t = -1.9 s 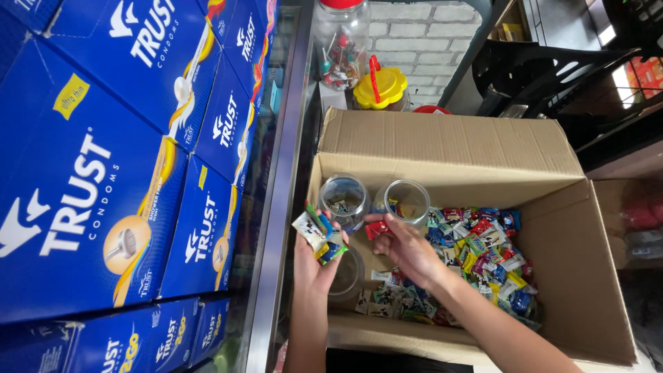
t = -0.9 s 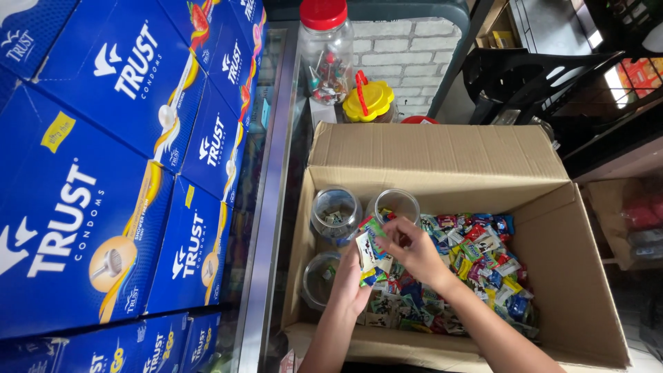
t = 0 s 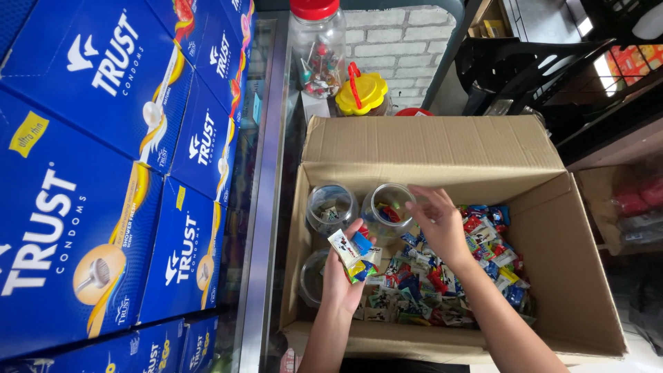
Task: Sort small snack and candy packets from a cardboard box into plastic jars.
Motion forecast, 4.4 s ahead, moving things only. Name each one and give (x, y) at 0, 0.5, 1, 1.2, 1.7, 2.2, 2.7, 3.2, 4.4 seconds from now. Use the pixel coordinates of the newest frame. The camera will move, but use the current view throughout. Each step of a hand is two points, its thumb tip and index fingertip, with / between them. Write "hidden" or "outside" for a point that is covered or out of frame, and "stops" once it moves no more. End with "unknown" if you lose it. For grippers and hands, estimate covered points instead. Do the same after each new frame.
handful of mixed candy packets: (354, 255) (359, 258) (361, 258) (361, 258) (359, 258) (349, 253) (312, 256) (322, 252) (331, 258)
light blue candy packet: (362, 242) (365, 245) (393, 204) hidden hidden hidden hidden hidden hidden
white cow-print candy packet: hidden hidden (376, 255) (377, 255) (372, 255) (369, 237) (363, 244) hidden hidden
yellow candy packet: hidden hidden (361, 272) (361, 272) (358, 272) (351, 261) (314, 259) (321, 261) (329, 241)
dark blue candy packet: hidden hidden hidden hidden (365, 274) (360, 267) (319, 267) (324, 273) (330, 260)
left hand: (346, 235)/(358, 221) (348, 238)/(368, 224) (347, 237)/(369, 225) (349, 238)/(371, 226) (349, 238)/(364, 226) (339, 234)/(349, 223) (297, 234)/(307, 229) (318, 235)/(322, 227) (326, 249)/(326, 224)
right hand: (410, 206)/(410, 186) (373, 254)/(376, 245) (404, 216)/(402, 210) (384, 235)/(382, 223) (396, 212)/(396, 200) (377, 244)/(376, 240) (368, 243)/(368, 236) (348, 222)/(341, 210) (337, 247)/(333, 235)

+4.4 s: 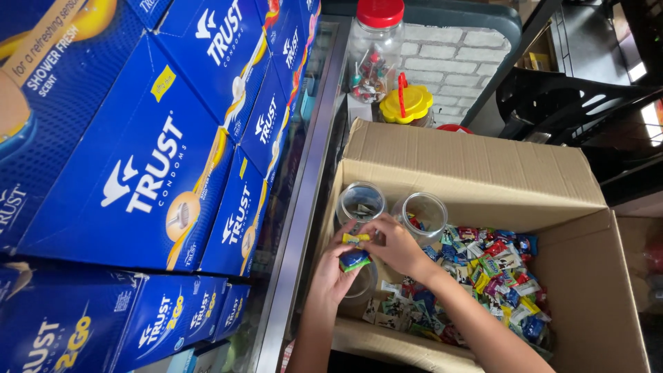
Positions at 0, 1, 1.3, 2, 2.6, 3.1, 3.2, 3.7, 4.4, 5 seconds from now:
handful of mixed candy packets: (354, 256) (392, 262) (394, 262) hidden hidden hidden hidden hidden hidden hidden
dark blue candy packet: (353, 257) (398, 238) (412, 226) hidden hidden hidden hidden hidden hidden hidden
handful of green, white and yellow packets: hidden hidden hidden hidden hidden hidden hidden hidden (486, 250) (445, 260)
left hand: (351, 246)/(353, 222) (384, 235)/(397, 236) (397, 237)/(401, 228) (421, 189)/(419, 180) (471, 212)/(472, 203) (472, 210)/(476, 200) (473, 215)/(478, 204) (469, 221)/(473, 219) (465, 227)/(491, 231) (424, 233)/(447, 232)
right hand: (363, 245)/(360, 233) (402, 248)/(395, 230) (411, 239)/(410, 228) (458, 200)/(455, 193) (443, 283)/(447, 243) (398, 298)/(387, 269) (390, 308)/(379, 276) (419, 321)/(399, 300) (490, 235)/(495, 230) (458, 249)/(456, 241)

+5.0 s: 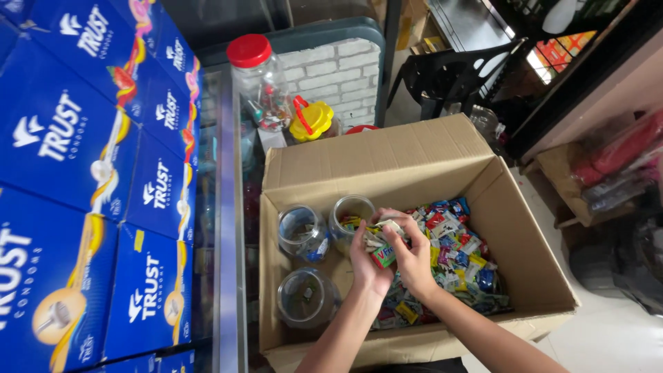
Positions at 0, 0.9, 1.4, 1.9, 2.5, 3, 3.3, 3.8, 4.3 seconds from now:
handful of green, white and yellow packets: (382, 242) (337, 244) (307, 251) (298, 253) (301, 254) (314, 250) (331, 251) (318, 254) (313, 256)
white candy packet: hidden (346, 215) (314, 203) hidden hidden hidden hidden hidden hidden
blue candy packet: hidden hidden (328, 239) (316, 238) (326, 219) (348, 224) hidden hidden hidden
small green candy packet: hidden (328, 226) (292, 236) (283, 237) (285, 240) (301, 231) (318, 228) (319, 201) (327, 201)
left hand: (361, 224)/(380, 218) (314, 242)/(327, 225) (281, 251)/(292, 232) (273, 252)/(285, 234) (274, 255)/(285, 236) (286, 247)/(302, 230) (305, 238)/(323, 228) (295, 250)/(310, 237) (288, 252)/(302, 238)
right hand: (387, 229)/(385, 223) (350, 216)/(343, 216) (320, 200)/(319, 197) (313, 239)/(310, 231) (334, 215)/(328, 212) (347, 206)/(348, 196) (328, 226)/(325, 216) (333, 199)/(332, 196) (339, 196)/(335, 192)

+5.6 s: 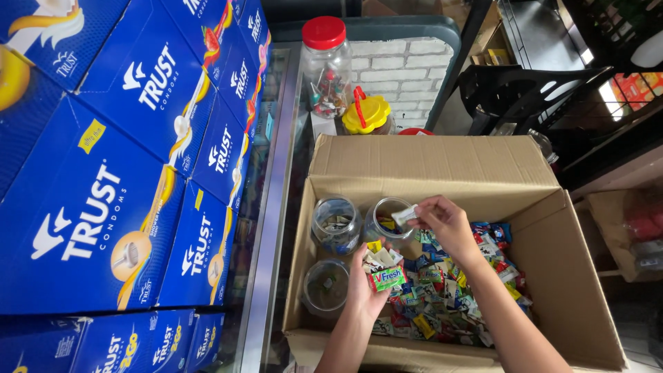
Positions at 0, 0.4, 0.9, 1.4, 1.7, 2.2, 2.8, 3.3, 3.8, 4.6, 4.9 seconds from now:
handful of green, white and yellow packets: (383, 266) (376, 262) (376, 261) (375, 256) (376, 262) (406, 297) (432, 315) (414, 274) (383, 269) (367, 275) (382, 252)
white cow-print candy packet: hidden hidden hidden (385, 250) (407, 226) (375, 208) hidden hidden hidden hidden hidden
white cow-print candy packet: hidden hidden hidden hidden hidden hidden hidden (428, 276) (324, 196) hidden hidden
white cow-print candy packet: hidden hidden hidden hidden hidden hidden hidden hidden (387, 270) (370, 276) (391, 254)
left hand: (364, 244)/(382, 240) (355, 243)/(372, 234) (355, 243)/(372, 235) (356, 245)/(370, 235) (360, 249)/(370, 239) (389, 296)/(392, 271) (410, 310)/(421, 298) (392, 279)/(398, 258) (368, 274)/(369, 254) (351, 282)/(351, 264) (368, 254)/(366, 240)
right hand: (420, 209)/(416, 208) (390, 251)/(393, 249) (406, 223)/(405, 211) (384, 242)/(388, 243) (416, 222)/(416, 219) (387, 201)/(385, 199) (442, 303)/(421, 290) (445, 285)/(430, 270) (328, 195)/(318, 188) (358, 172)/(345, 156) (400, 248)/(378, 240)

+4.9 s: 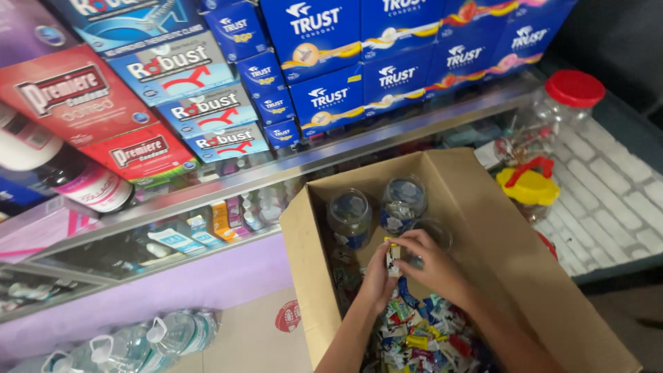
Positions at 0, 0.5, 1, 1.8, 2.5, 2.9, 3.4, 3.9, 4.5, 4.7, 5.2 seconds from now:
handful of green, white and yellow packets: (393, 258) (379, 255) (392, 242) hidden hidden hidden hidden hidden hidden hidden hidden
white cow-print candy packet: (393, 261) (414, 215) hidden hidden hidden hidden hidden hidden hidden hidden hidden
handful of assorted candy packets: hidden hidden hidden hidden hidden hidden (382, 299) (400, 261) (393, 268) (394, 268) (400, 269)
white cow-print candy packet: hidden hidden hidden hidden hidden hidden hidden hidden hidden (414, 242) (433, 198)
left hand: (384, 245)/(397, 241) (375, 251)/(387, 247) (391, 241)/(386, 239) (342, 264)/(338, 253) (340, 265)/(343, 257) (344, 263)/(347, 256) (347, 254)/(349, 248) (382, 255)/(403, 239) (381, 259)/(395, 244) (382, 259)/(398, 243) (389, 259)/(394, 243)
right hand: (398, 260)/(396, 238) (426, 211)/(429, 212) (448, 209)/(444, 206) (374, 287)/(372, 279) (347, 306)/(341, 291) (357, 330)/(349, 309) (375, 293)/(375, 293) (406, 249)/(406, 247) (416, 243)/(401, 239) (422, 235)/(403, 226) (447, 186)/(433, 181)

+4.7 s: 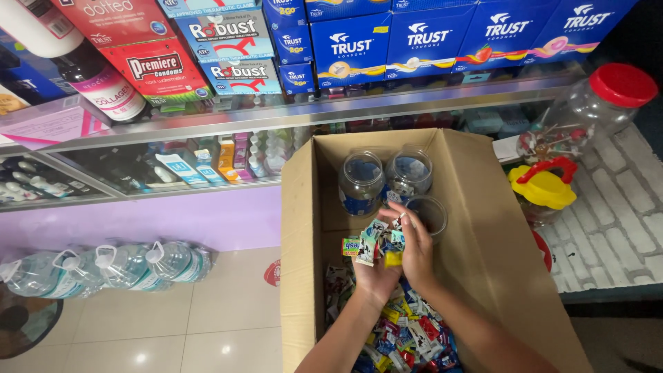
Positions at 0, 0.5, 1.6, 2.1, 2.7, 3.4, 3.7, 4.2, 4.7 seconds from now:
white cow-print candy packet: (398, 222) (431, 182) hidden hidden hidden hidden hidden hidden hidden
teal and white candy packet: (397, 237) (401, 233) (416, 188) hidden hidden hidden hidden hidden hidden
blue and white candy packet: hidden (388, 245) (378, 245) (376, 245) (405, 219) hidden hidden hidden hidden
teal and white candy packet: hidden (374, 233) (363, 235) (361, 236) (361, 234) (406, 203) (414, 171) hidden hidden
white candy packet: hidden hidden hidden hidden hidden hidden (393, 242) (390, 226) hidden
left hand: (364, 233)/(384, 221) (370, 234)/(379, 220) (358, 234)/(368, 221) (356, 236)/(366, 222) (357, 235)/(369, 221) (373, 235)/(389, 226) (375, 236)/(389, 228) (367, 232)/(384, 219) (362, 226)/(382, 214)
right hand: (407, 216)/(390, 204) (447, 172)/(435, 165) (428, 186)/(428, 185) (385, 239)/(387, 234) (406, 222)/(411, 216) (404, 211)/(399, 197) (410, 179)/(420, 161) (399, 225)/(393, 218) (396, 212)/(390, 203)

